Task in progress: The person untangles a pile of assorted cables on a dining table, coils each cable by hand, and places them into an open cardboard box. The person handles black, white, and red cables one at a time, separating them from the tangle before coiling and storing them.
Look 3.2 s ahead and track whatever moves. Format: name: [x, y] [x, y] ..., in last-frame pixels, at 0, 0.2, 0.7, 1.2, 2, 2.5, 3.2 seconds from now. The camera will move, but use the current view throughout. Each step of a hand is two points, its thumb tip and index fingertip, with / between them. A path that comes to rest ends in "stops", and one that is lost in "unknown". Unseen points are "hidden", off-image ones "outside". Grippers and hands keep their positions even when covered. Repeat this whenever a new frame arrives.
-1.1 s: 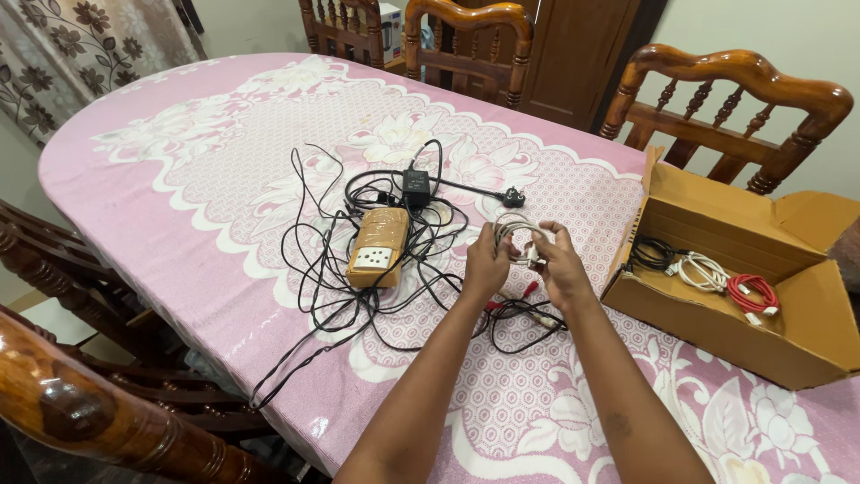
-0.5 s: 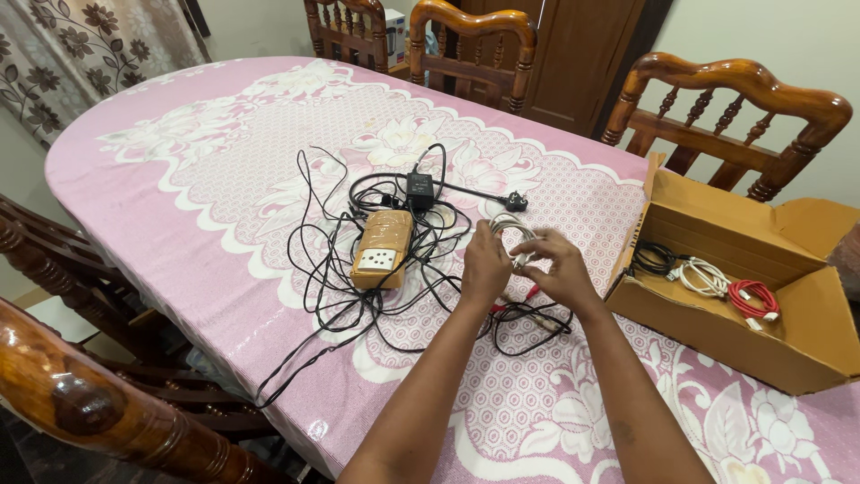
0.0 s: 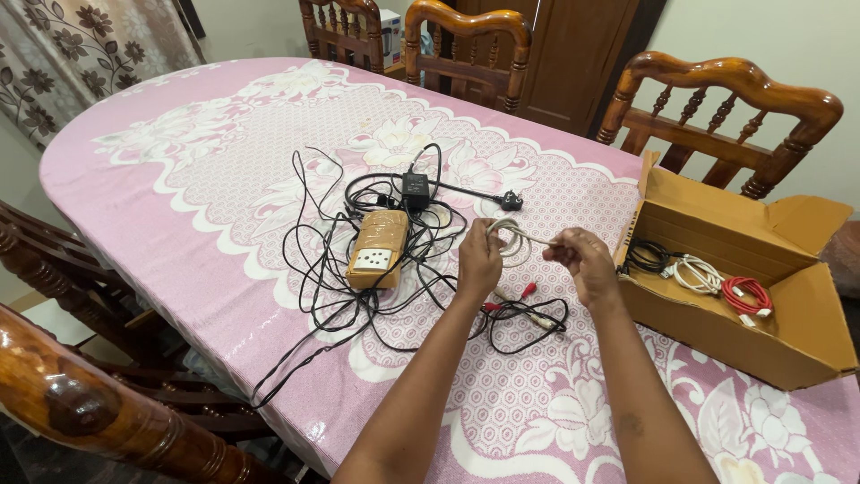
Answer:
coiled grey-white USB cable: [507, 238] [513, 242] [558, 239] [637, 233] [695, 224] [683, 237] [643, 283]
left hand: [494, 230]/[494, 227] [498, 230]/[496, 225] [544, 218]/[536, 209] [624, 227]/[613, 235] [683, 209]/[669, 214] [676, 219]/[665, 223] [640, 248]/[634, 226]
right hand: [570, 233]/[560, 239] [557, 236]/[552, 240] [572, 230]/[564, 246] [661, 224]/[645, 240] [715, 221]/[703, 221] [693, 231]/[693, 233] [649, 280]/[646, 278]

